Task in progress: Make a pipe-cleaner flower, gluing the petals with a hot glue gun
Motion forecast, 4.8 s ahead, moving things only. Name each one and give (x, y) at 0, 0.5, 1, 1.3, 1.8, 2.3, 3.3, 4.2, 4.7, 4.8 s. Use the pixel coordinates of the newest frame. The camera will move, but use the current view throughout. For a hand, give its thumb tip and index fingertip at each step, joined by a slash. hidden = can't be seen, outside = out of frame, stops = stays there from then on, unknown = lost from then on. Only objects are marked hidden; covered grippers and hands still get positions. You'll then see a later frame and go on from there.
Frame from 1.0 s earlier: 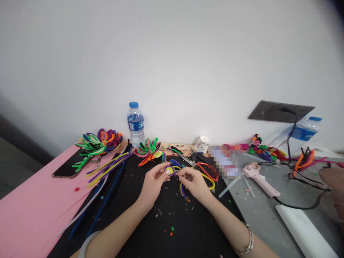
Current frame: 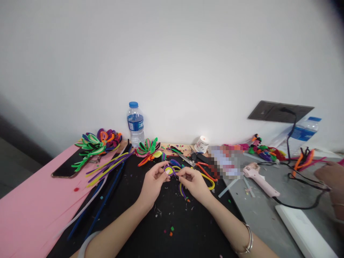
yellow and purple pipe-cleaner petal: (170, 171) (170, 170) (172, 171) (174, 173) (176, 176) (181, 185) (183, 189) (174, 172) (175, 174) (177, 176)
pink hot glue gun: (258, 178) (258, 178) (258, 178) (258, 178) (258, 178) (258, 178) (258, 178) (255, 174) (248, 164) (245, 160)
left hand: (170, 171)/(170, 163) (170, 171)/(168, 162) (172, 172)/(172, 166) (175, 174)/(175, 169) (176, 177)/(175, 172) (182, 184)/(180, 183) (183, 188)/(179, 186) (174, 174)/(172, 170) stops
right hand: (180, 177)/(178, 178) (179, 177)/(177, 177) (186, 168)/(184, 167) (188, 166)/(187, 167) (189, 166)/(189, 168) (189, 165)/(192, 171) (189, 166)/(192, 172) (254, 179)/(257, 176) unknown

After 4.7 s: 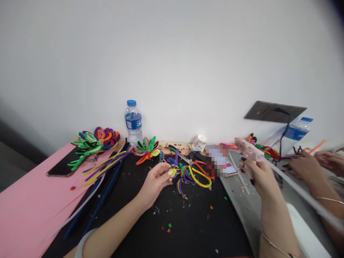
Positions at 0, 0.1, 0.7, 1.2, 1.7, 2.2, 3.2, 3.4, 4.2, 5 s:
pink hot glue gun: (243, 162) (241, 158) (205, 176) stops
left hand: (172, 172)/(171, 168) (173, 173)/(172, 169) (175, 178)/(174, 173) stops

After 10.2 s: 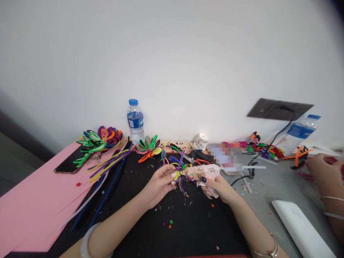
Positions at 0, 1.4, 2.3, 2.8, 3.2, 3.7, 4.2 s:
right hand: (202, 178)/(199, 183) (201, 178)/(199, 183) (201, 179)/(200, 182) (201, 179)/(199, 181) (202, 179)/(200, 182) (200, 179)/(196, 177) (199, 180)/(197, 177)

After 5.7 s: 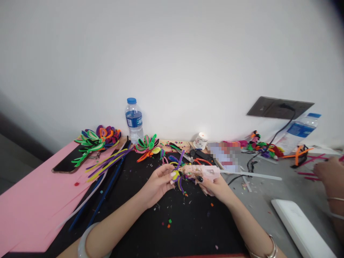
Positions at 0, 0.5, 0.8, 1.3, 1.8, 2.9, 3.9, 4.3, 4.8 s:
pink hot glue gun: (205, 173) (206, 173) (206, 173) (207, 172) (208, 171) (236, 160) (254, 173) (259, 180) (259, 180)
right hand: (198, 178)/(195, 176) (199, 177)/(197, 179) (200, 177)/(197, 178) (200, 176)/(194, 171) (200, 176)/(195, 172) (234, 165)/(238, 161) (254, 170)/(260, 167) (185, 160)/(185, 163) (189, 163)/(190, 163)

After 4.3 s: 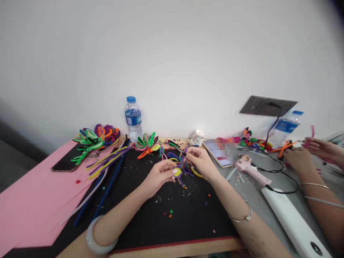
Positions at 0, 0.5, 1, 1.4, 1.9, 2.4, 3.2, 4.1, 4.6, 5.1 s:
yellow and purple pipe-cleaner petal: (177, 171) (173, 166) (172, 164) (170, 162) stops
left hand: (177, 171)/(176, 167) (173, 166)/(173, 161) (171, 164)/(171, 160) (170, 162)/(169, 159) (169, 162)/(167, 158) (169, 162)/(167, 158) (170, 163)/(167, 157) stops
right hand: (184, 154)/(184, 157) (188, 157)/(189, 157) (187, 160)/(188, 162) (185, 162)/(185, 165) (182, 165)/(182, 168) (179, 167)/(180, 170) stops

